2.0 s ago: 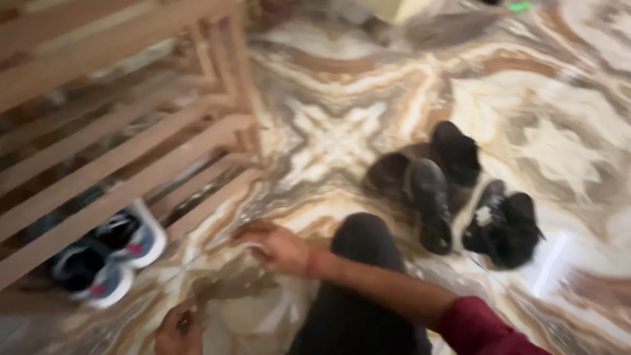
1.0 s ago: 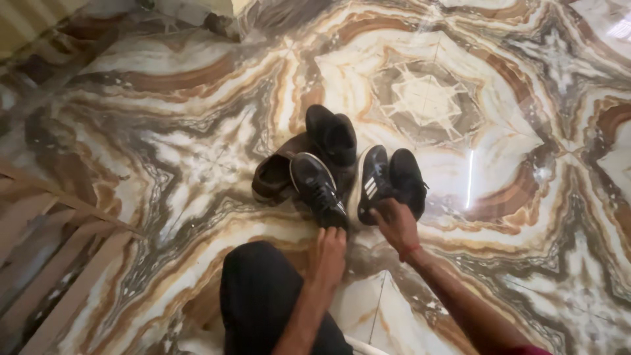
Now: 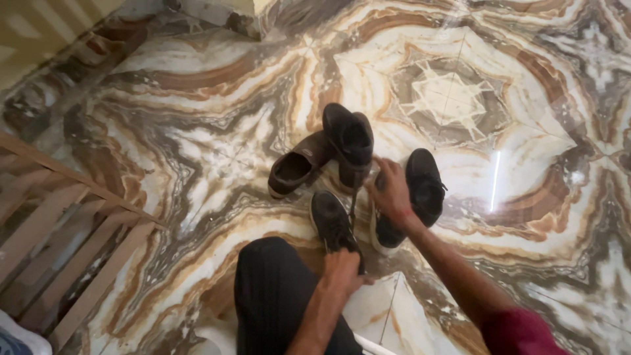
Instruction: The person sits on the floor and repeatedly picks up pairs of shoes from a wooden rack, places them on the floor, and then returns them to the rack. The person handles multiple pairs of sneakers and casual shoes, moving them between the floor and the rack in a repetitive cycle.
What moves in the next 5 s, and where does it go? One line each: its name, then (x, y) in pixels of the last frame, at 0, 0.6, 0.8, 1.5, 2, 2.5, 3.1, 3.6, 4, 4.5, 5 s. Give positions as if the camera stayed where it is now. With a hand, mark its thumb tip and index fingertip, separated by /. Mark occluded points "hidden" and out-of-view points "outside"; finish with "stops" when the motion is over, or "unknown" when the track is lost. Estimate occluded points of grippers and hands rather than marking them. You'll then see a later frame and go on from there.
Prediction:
black sneaker with white stripes: (335, 227) (334, 223) (335, 223) (291, 229) stops
plain black lace-up shoe: (348, 135) (354, 135) (354, 139) (351, 135) (327, 145) (174, 198) outside outside outside outside outside
plain black lace-up shoe: (425, 186) (425, 186) (425, 186) (422, 181) (432, 164) (294, 149) (94, 288) (71, 337) (50, 286) (43, 255) (26, 261)
left hand: (371, 284)/(353, 268) (372, 279)/(353, 266) (363, 241)/(354, 236) (363, 170)/(361, 150) (332, 194)/(333, 183) (210, 269)/(214, 255) outside outside outside/(48, 344) (46, 309)/(46, 300) (50, 306)/(46, 295)
right hand: (366, 181)/(375, 158) (360, 168)/(368, 153) (377, 172)/(381, 155) (420, 220)/(420, 202) (426, 206)/(430, 192) (308, 224)/(312, 206) outside/(127, 351) outside (93, 317)/(79, 308) (80, 274)/(65, 268) (67, 283)/(46, 280)

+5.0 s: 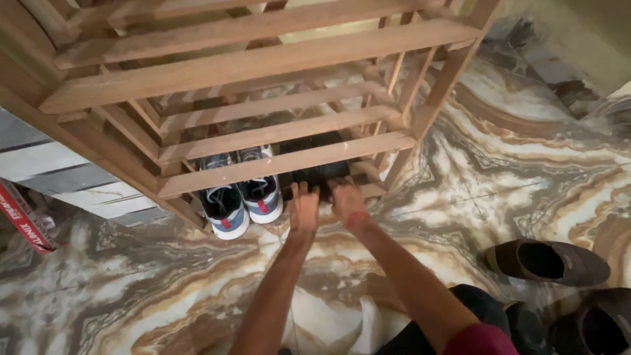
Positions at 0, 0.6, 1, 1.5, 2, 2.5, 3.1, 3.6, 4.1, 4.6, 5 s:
black sneaker with white stripes: (527, 327) (527, 327) (527, 327) outside outside outside outside outside (561, 348) (582, 255) (390, 260)
black sneaker with white stripes: outside outside outside outside outside (582, 254) (473, 196) (347, 202) (309, 240) (310, 238) (306, 236)
left hand: (311, 200)/(315, 191) (378, 264)/(384, 246) (536, 318)/(546, 304) outside outside outside/(616, 336) (508, 296)/(493, 287) (377, 296)/(369, 286) (321, 323)/(315, 309) (309, 326)/(302, 315) (289, 334)/(284, 334)
right hand: (336, 199)/(329, 186) (452, 286)/(454, 274) outside outside outside outside outside outside outside (546, 348)/(542, 338) (407, 354)/(404, 339)

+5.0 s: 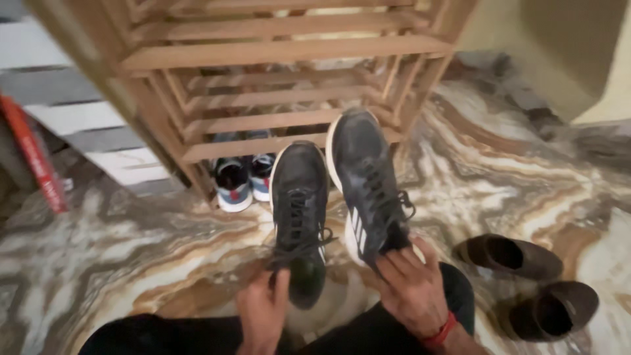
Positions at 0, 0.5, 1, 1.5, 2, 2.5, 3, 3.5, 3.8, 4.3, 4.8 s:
black sneaker with white stripes: (367, 187) (308, 226) (305, 227) (300, 229) (299, 240) (306, 227) (273, 119) (255, 92) stops
black sneaker with white stripes: (300, 219) (275, 247) (273, 243) (261, 239) (260, 248) (255, 233) (211, 126) (204, 95) (203, 91) stops
left hand: (284, 270)/(280, 274) (273, 279)/(266, 288) (274, 267)/(269, 280) (283, 289)/(280, 268) (286, 290)/(287, 288) (283, 322)/(285, 300) (228, 196)/(238, 185) (208, 126)/(215, 110) (208, 122)/(211, 103) (203, 130)/(207, 99) (210, 129)/(209, 102)
right hand: (378, 275)/(376, 261) (320, 288)/(312, 278) (313, 276)/(308, 271) (320, 285)/(306, 264) (320, 285)/(306, 278) (333, 299)/(314, 277) (295, 180)/(279, 168) (255, 128)/(243, 117) (251, 121)/(239, 108) (250, 127)/(239, 99) (252, 120)/(242, 104)

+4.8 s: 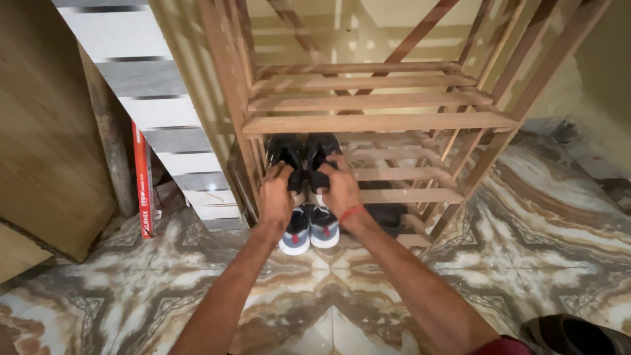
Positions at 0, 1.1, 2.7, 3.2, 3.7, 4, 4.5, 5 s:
black sneaker with white stripes: (322, 161) hidden (331, 171) stops
black sneaker with white stripes: (285, 161) hidden (294, 172) stops
brown slip-on loafer: (577, 335) (577, 335) (577, 335) outside outside (558, 278) (383, 311) (365, 294)
brown slip-on loafer: hidden outside (387, 306) (369, 312) (353, 318) (343, 322) (328, 319) (321, 302)
left hand: (288, 192)/(292, 169) outside/(591, 352) (365, 347)/(359, 333) unknown
right hand: (325, 188)/(320, 174) outside outside outside outside outside outside/(388, 354) outside/(373, 333)

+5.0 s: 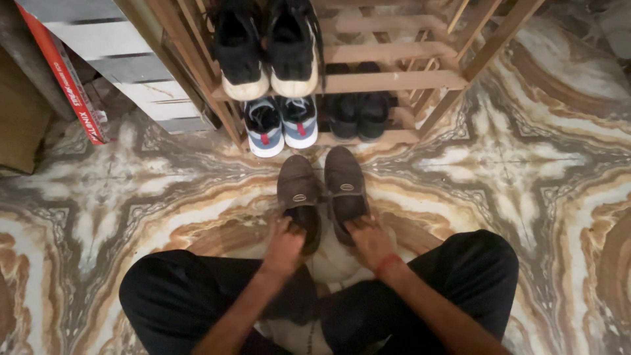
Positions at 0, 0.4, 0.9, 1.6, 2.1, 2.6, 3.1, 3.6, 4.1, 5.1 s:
brown slip-on loafer: (346, 192) (343, 200) (387, 182) (414, 55) (406, 44) (403, 34) stops
brown slip-on loafer: (300, 200) (304, 203) (323, 182) (360, 52) (358, 42) (355, 36) stops
blue and white sneaker: (263, 126) (263, 126) (263, 126) (263, 126) (263, 126) (263, 126) (268, 111) (268, 108) (270, 111) (290, 176)
blue and white sneaker: (299, 121) (299, 121) (299, 121) (299, 121) (299, 121) (299, 121) (303, 116) (304, 112) (305, 112) (342, 168)
left hand: (303, 253)/(302, 234) (309, 252)/(319, 248) (333, 269)/(347, 262) (374, 93)/(379, 87) (365, 69)/(369, 67) (336, 162)/(349, 134) (275, 145)/(274, 120) (276, 125)/(277, 117) (278, 131)/(279, 123) (283, 228)/(293, 218)
right hand: (352, 247)/(347, 226) (352, 249)/(339, 243) (400, 275)/(385, 256) (422, 105)/(412, 85) (410, 77)/(401, 55) (392, 116)/(383, 103) (313, 138)/(307, 107) (307, 127)/(300, 108) (307, 133)/(301, 116) (352, 213)/(349, 200)

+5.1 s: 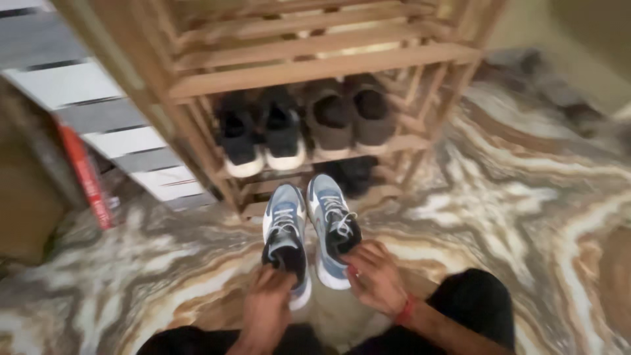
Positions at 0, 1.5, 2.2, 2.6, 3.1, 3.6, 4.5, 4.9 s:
plain black lace-up shoe: (333, 176) (333, 176) (334, 172) (332, 185) (423, 210) (596, 236) (542, 223) (542, 223)
plain black lace-up shoe: (359, 175) (359, 175) (360, 172) (368, 184) (484, 220) outside (610, 235) (610, 235)
blue and white sneaker: (286, 242) (556, 261) stops
blue and white sneaker: (333, 229) outside stops
left hand: (284, 295)/(293, 283) (406, 250)/(406, 237) (334, 203)/(335, 182) (330, 224)/(335, 205) (383, 251)/(389, 230) (534, 246)/(560, 233) (292, 201)/(295, 183) (330, 157)/(331, 121)
right hand: (349, 271)/(344, 258) (482, 238)/(478, 228) (363, 196)/(359, 180) (372, 221)/(373, 205) (474, 255)/(484, 233) (615, 288)/(630, 267) (396, 171)/(394, 153) (370, 138)/(370, 116)

